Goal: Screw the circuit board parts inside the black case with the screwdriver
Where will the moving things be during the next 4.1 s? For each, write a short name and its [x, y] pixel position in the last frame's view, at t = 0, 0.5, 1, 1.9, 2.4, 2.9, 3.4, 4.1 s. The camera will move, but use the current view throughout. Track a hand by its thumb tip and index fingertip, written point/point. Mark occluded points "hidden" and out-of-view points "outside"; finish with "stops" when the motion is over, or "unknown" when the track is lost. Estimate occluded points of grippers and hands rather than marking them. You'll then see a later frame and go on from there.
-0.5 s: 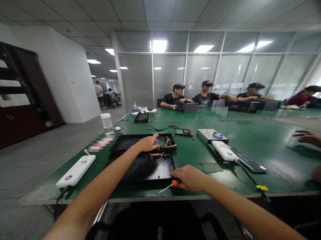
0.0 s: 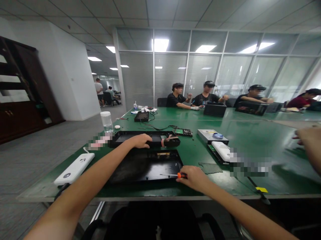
orange-handled screwdriver: [176, 175] [176, 159] [176, 147] [178, 148] [180, 146] [182, 141] [183, 144] [177, 144]
black case half with ribbon cables: [144, 140] [143, 158] [134, 165] stops
black case half with small yellow board: [142, 166] [150, 139] stops
left hand: [150, 148]/[152, 144] [145, 175]/[144, 173] [145, 169]/[144, 168] [165, 151]/[167, 150] [167, 152]/[169, 152] stops
right hand: [178, 180]/[181, 178] [181, 153]/[178, 150] [176, 150]/[179, 155] [177, 152]/[178, 156] [180, 149]/[182, 152] [185, 147]/[185, 145] [191, 137]/[191, 139] [179, 142]/[179, 140]

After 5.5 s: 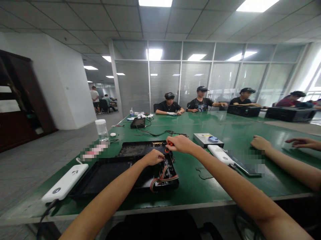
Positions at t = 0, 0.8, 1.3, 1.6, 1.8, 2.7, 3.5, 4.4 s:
orange-handled screwdriver: [168, 146] [176, 151] [185, 139] [170, 176] [174, 203] hidden [178, 151] [176, 156]
black case half with ribbon cables: [128, 175] [128, 175] [128, 175] [131, 175] [137, 179] hidden [135, 150] [135, 150]
black case half with small yellow board: [144, 148] [144, 148] [144, 148] [144, 148] [147, 149] [139, 156] [131, 177] [131, 177]
left hand: [162, 160]/[164, 161] [163, 160]/[165, 161] [153, 162]/[152, 163] [148, 157]/[148, 153] [149, 154]/[147, 150] [140, 173]/[140, 172] [159, 173]/[160, 168] [165, 160]/[164, 161]
right hand: [167, 147]/[169, 144] [181, 143]/[182, 149] [183, 146]/[184, 146] [171, 176]/[171, 174] [185, 198]/[180, 192] unknown

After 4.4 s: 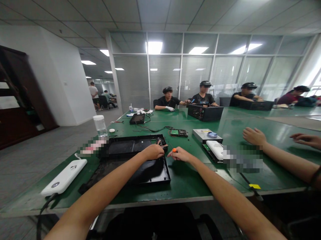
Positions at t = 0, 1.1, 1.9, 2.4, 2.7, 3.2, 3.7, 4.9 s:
orange-handled screwdriver: [173, 151] [176, 148] [172, 148] [164, 144] [163, 145] [169, 144] [181, 130] hidden
black case half with ribbon cables: [133, 145] [133, 145] [133, 145] [133, 145] [133, 145] [133, 145] [133, 145] [130, 160]
black case half with small yellow board: [128, 171] [128, 171] [128, 171] [128, 171] [128, 171] [128, 171] [128, 171] [143, 140]
left hand: [163, 155]/[162, 157] [160, 159]/[162, 156] [160, 158]/[164, 155] [160, 159]/[163, 153] [161, 159]/[163, 154] [160, 158]/[164, 154] [163, 162]/[165, 160] [143, 178]/[145, 173]
right hand: [172, 156]/[168, 158] [182, 139]/[182, 142] [174, 142]/[175, 144] [155, 138]/[164, 137] [159, 138]/[167, 138] [171, 135]/[175, 139] [178, 136]/[178, 137] [173, 155]/[170, 151]

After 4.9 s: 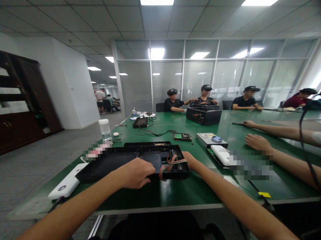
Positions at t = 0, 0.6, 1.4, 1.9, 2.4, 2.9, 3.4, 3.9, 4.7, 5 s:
orange-handled screwdriver: hidden [178, 150] [175, 152] [175, 152] [175, 152] [175, 152] [175, 152] [177, 150] [179, 141] [187, 152]
black case half with ribbon cables: [136, 163] [135, 177] stops
left hand: [149, 182]/[151, 177] [153, 170]/[152, 168] [154, 160]/[154, 162] [156, 161]/[155, 162] [155, 164]/[156, 166] [154, 163]/[156, 164] [154, 162]/[155, 164] [169, 159]/[170, 160] [166, 162]/[168, 162] [167, 162]/[168, 161]
right hand: [178, 159]/[175, 155] [178, 154]/[181, 160] [175, 157]/[180, 162] [175, 157]/[180, 161] [175, 156]/[179, 161] [175, 157]/[180, 161] [175, 156]/[179, 161] [176, 153]/[179, 158] [181, 150]/[181, 145] [189, 139]/[188, 143]

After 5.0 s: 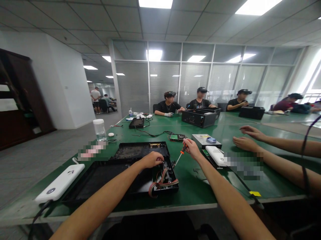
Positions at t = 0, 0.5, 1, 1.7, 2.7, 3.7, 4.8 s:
orange-handled screwdriver: [182, 153] [173, 153] [173, 153] [163, 147] [172, 152] [179, 145] [177, 137]
left hand: [162, 163]/[163, 162] [162, 163]/[164, 162] [162, 163]/[164, 162] [161, 163]/[163, 164] [160, 163]/[163, 163] [146, 159]/[146, 160] [143, 153]/[143, 154]
right hand: [184, 140]/[183, 144] [178, 144]/[178, 147] [178, 145]/[178, 147] [160, 141]/[165, 141] [176, 141]/[177, 147] [188, 140]/[184, 144] [177, 143]/[177, 145]

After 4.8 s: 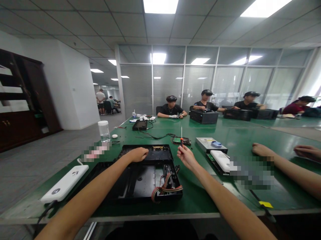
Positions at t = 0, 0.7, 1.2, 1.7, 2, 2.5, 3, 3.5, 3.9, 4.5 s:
orange-handled screwdriver: [182, 141] [175, 219] [171, 186] [179, 165] [180, 156] [180, 156] [179, 156] [178, 157] [178, 155] [181, 158]
black case half with ribbon cables: [129, 181] [136, 188] [136, 173] [136, 155] stops
black case half with small yellow board: [146, 153] [146, 154] [141, 147] [129, 181] [129, 185] stops
left hand: [147, 156]/[147, 157] [145, 158]/[144, 153] [148, 159]/[147, 156] [135, 205]/[132, 202] [155, 186]/[157, 182] [163, 172]/[165, 174] [166, 168]/[169, 165] [168, 169]/[170, 171] [168, 172]/[169, 173] [166, 172]/[168, 168]
right hand: [181, 147]/[182, 149] [186, 214]/[182, 207] [181, 185]/[179, 182] [184, 163]/[179, 157] [180, 159]/[180, 160] [178, 158]/[180, 160] [177, 159]/[178, 160] [176, 159]/[177, 161] [178, 161]/[178, 157] [186, 147]/[186, 151]

